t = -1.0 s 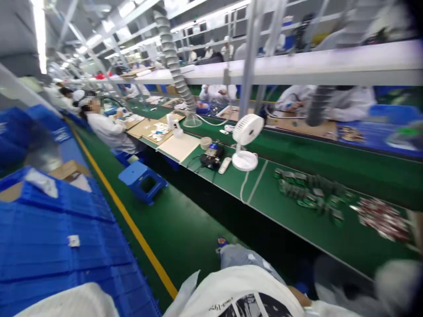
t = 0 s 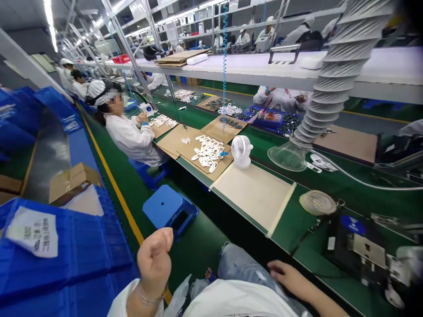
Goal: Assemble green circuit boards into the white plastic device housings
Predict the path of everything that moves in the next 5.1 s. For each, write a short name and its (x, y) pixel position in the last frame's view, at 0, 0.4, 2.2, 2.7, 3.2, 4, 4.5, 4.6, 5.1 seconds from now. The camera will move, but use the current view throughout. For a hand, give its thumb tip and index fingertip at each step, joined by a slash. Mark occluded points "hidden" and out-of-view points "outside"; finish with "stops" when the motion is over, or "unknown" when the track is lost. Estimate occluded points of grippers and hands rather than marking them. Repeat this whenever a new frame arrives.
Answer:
left hand: (161, 224)/(164, 242) (190, 173)/(188, 182) unknown
right hand: (257, 251)/(256, 249) (211, 182)/(208, 182) unknown

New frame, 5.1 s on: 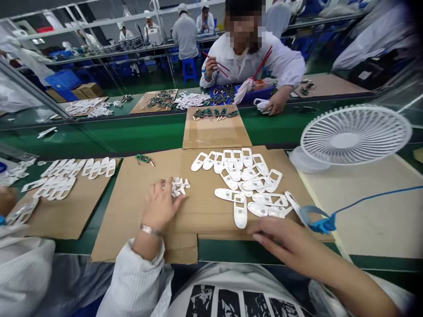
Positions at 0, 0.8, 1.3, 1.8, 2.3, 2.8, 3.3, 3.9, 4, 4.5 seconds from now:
green circuit board with display and probe: (143, 159) (147, 160) (190, 172) (215, 174) (217, 184) (212, 175) (215, 181) (220, 185) stops
left hand: (182, 194)/(173, 179) (143, 164)/(151, 157) (180, 158)/(186, 157) (204, 175)/(204, 165) (208, 173)/(218, 179) (209, 177)/(205, 166) (216, 186)/(216, 170) (219, 192)/(215, 171) (219, 193)/(217, 175) (218, 186)/(217, 175)
right hand: (256, 234)/(249, 238) (206, 197)/(198, 192) (224, 181)/(220, 183) (214, 180)/(218, 170) (220, 175)/(218, 170) (218, 175)/(222, 173) (220, 174)/(221, 172) (221, 177)/(223, 177) (220, 179)/(225, 181) (222, 177)/(224, 180)

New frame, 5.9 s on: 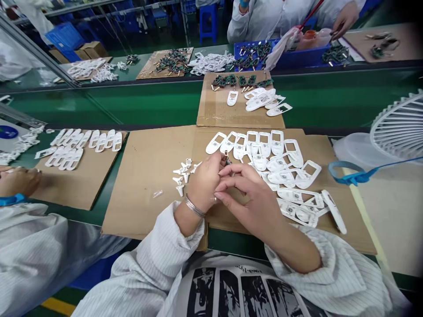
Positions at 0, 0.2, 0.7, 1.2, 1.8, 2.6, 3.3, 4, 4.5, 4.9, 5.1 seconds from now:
green circuit board with display and probe: (225, 162) (223, 165) (171, 170) (208, 176) (219, 179) (228, 180) (231, 184) (230, 182) stops
small white plastic cone tip: hidden hidden (194, 173) (232, 161) (251, 171) (244, 176) (243, 180) stops
left hand: (229, 170)/(225, 170) (221, 175)/(220, 173) (166, 161)/(165, 159) (204, 163)/(217, 162) (227, 182)/(230, 167) (230, 184)/(235, 172) (233, 188)/(235, 179) (235, 186)/(235, 177) (233, 187)/(236, 181) (233, 188)/(238, 183) (235, 189)/(239, 184)
right hand: (218, 193)/(217, 194) (217, 193)/(218, 188) (199, 167)/(193, 170) (228, 164)/(222, 157) (252, 173)/(250, 166) (248, 177)/(244, 173) (246, 181)/(242, 179) (247, 179)/(244, 178) (246, 179)/(243, 176) (247, 180)/(244, 177) (248, 179)/(243, 181)

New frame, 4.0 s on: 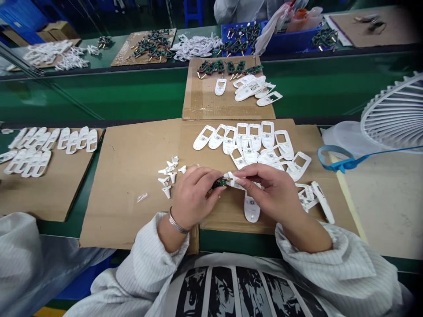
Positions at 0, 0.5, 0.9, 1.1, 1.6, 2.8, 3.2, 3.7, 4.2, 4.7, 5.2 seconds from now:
green circuit board with display and probe: (219, 182) (216, 181) (214, 181) (216, 182) (224, 187) (225, 195) (225, 218) (217, 227) (250, 182) (275, 178) (239, 205)
white plastic housing shell: (204, 137) (204, 137) (204, 137) (204, 137) (204, 137) (204, 137) (204, 137) (204, 137) (204, 137) (210, 149) (229, 206)
small white plastic cone tip: (233, 179) (233, 179) (234, 180) (233, 180) (236, 181) (241, 190) (236, 211) (233, 222) (279, 183) (315, 180) (263, 196)
left hand: (225, 186)/(224, 177) (222, 187)/(225, 180) (222, 188)/(227, 182) (225, 189)/(228, 184) (227, 191)/(228, 186) (234, 202)/(232, 185) (231, 224)/(230, 212) (236, 244)/(226, 214) (200, 141)/(197, 141) (217, 163)/(215, 147) (241, 198)/(248, 207)
right hand: (237, 178)/(234, 177) (236, 178)/(233, 174) (237, 179)/(234, 176) (238, 178)/(233, 180) (240, 180)/(236, 177) (235, 195)/(229, 185) (232, 216)/(221, 206) (227, 228)/(217, 217) (272, 190)/(263, 175) (303, 186)/(292, 170) (263, 201)/(248, 192)

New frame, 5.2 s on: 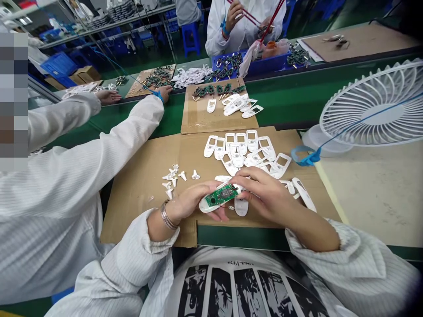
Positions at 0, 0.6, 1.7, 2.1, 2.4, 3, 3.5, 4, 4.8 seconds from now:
green circuit board with display and probe: (221, 195) (223, 194) (224, 204) (228, 208) (224, 198) (217, 183) (231, 187) hidden hidden
white plastic housing shell: (217, 199) (222, 198) (232, 201) (231, 208) (229, 208) (219, 181) (223, 184) (223, 191) (225, 205)
small white plastic cone tip: (239, 187) hidden (243, 202) (235, 215) (232, 210) (204, 170) (220, 188) (223, 200) (230, 214)
left hand: (220, 188)/(229, 197) (229, 196)/(235, 188) (231, 216)/(236, 194) (229, 221)/(234, 204) (227, 218)/(234, 206) (205, 173)/(207, 174) (220, 190)/(222, 181) (225, 204)/(227, 191) (232, 217)/(227, 202)
right hand: (240, 192)/(228, 185) (242, 195)/(228, 187) (237, 205)/(236, 198) (230, 214)/(234, 207) (229, 210)/(236, 213) (218, 193)/(220, 190) (224, 190)/(224, 186) (228, 191)/(222, 189) (229, 210)/(230, 205)

